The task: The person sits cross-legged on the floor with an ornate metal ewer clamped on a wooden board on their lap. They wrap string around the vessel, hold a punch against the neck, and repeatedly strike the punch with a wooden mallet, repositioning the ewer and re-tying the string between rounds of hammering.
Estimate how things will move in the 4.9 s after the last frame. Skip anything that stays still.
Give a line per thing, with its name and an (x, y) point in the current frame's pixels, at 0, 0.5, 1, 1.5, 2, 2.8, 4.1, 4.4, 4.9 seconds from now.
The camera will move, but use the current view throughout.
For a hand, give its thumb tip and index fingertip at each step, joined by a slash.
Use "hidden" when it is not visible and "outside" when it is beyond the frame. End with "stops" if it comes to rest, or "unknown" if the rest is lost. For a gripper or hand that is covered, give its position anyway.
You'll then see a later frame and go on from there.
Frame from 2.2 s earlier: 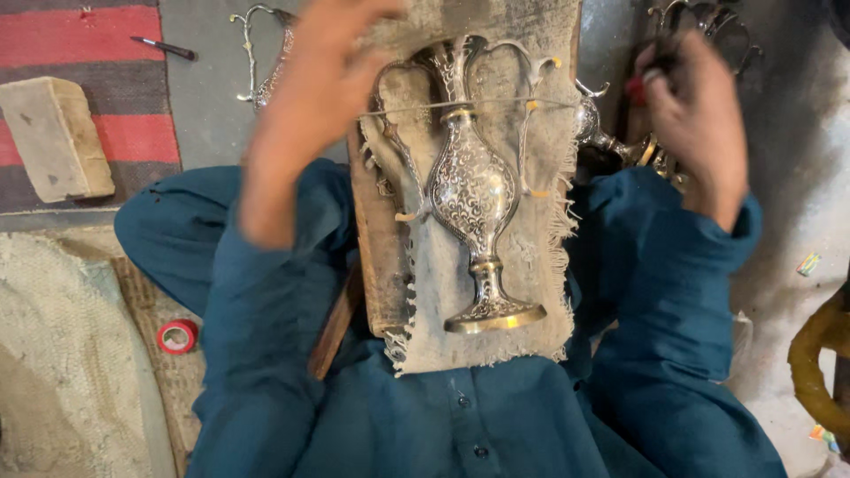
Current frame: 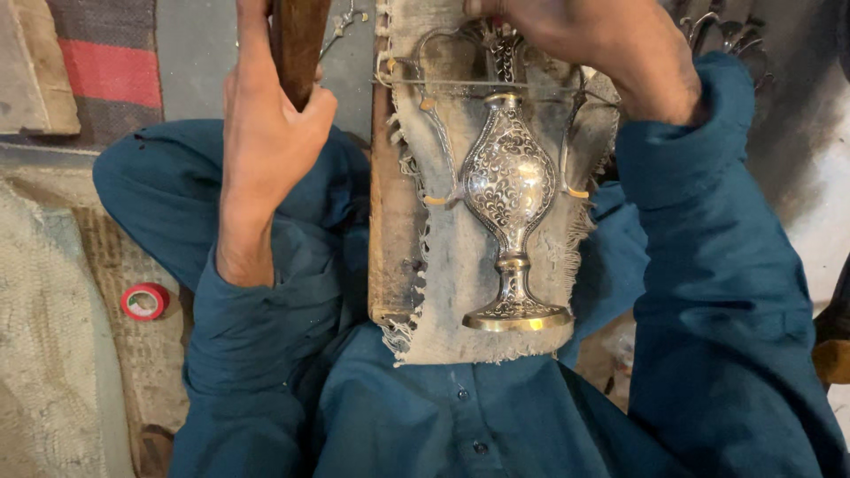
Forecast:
flat wooden mallet stick: (300, 40) (311, 28) (319, 28) (301, 8) (342, 32) outside outside outside outside
left hand: (315, 84)/outside (307, 72)/outside (312, 64)/outside (319, 66)/outside (313, 66)/outside (321, 60)/outside (321, 44)/outside (321, 33)/outside (311, 51)/outside

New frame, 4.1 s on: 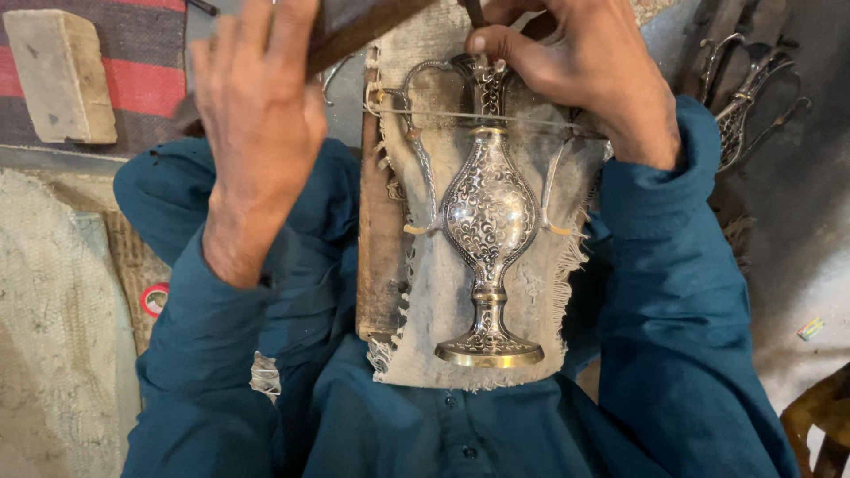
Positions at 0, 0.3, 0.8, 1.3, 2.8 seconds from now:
flat wooden mallet stick: (339, 42) (299, 30) (347, 42) (309, 44) (348, 23)
small dark metal punch: (474, 15) (472, 12) (472, 14) (502, 18) (498, 19)
left hand: (308, 80)/outside (307, 71)/outside (299, 87)/outside (334, 94)/(297, 2) (291, 77)/outside
right hand: (488, 42)/(499, 20) (490, 46)/(501, 22) (490, 46)/(495, 15) (504, 43)/(517, 32) (507, 42)/(516, 33)

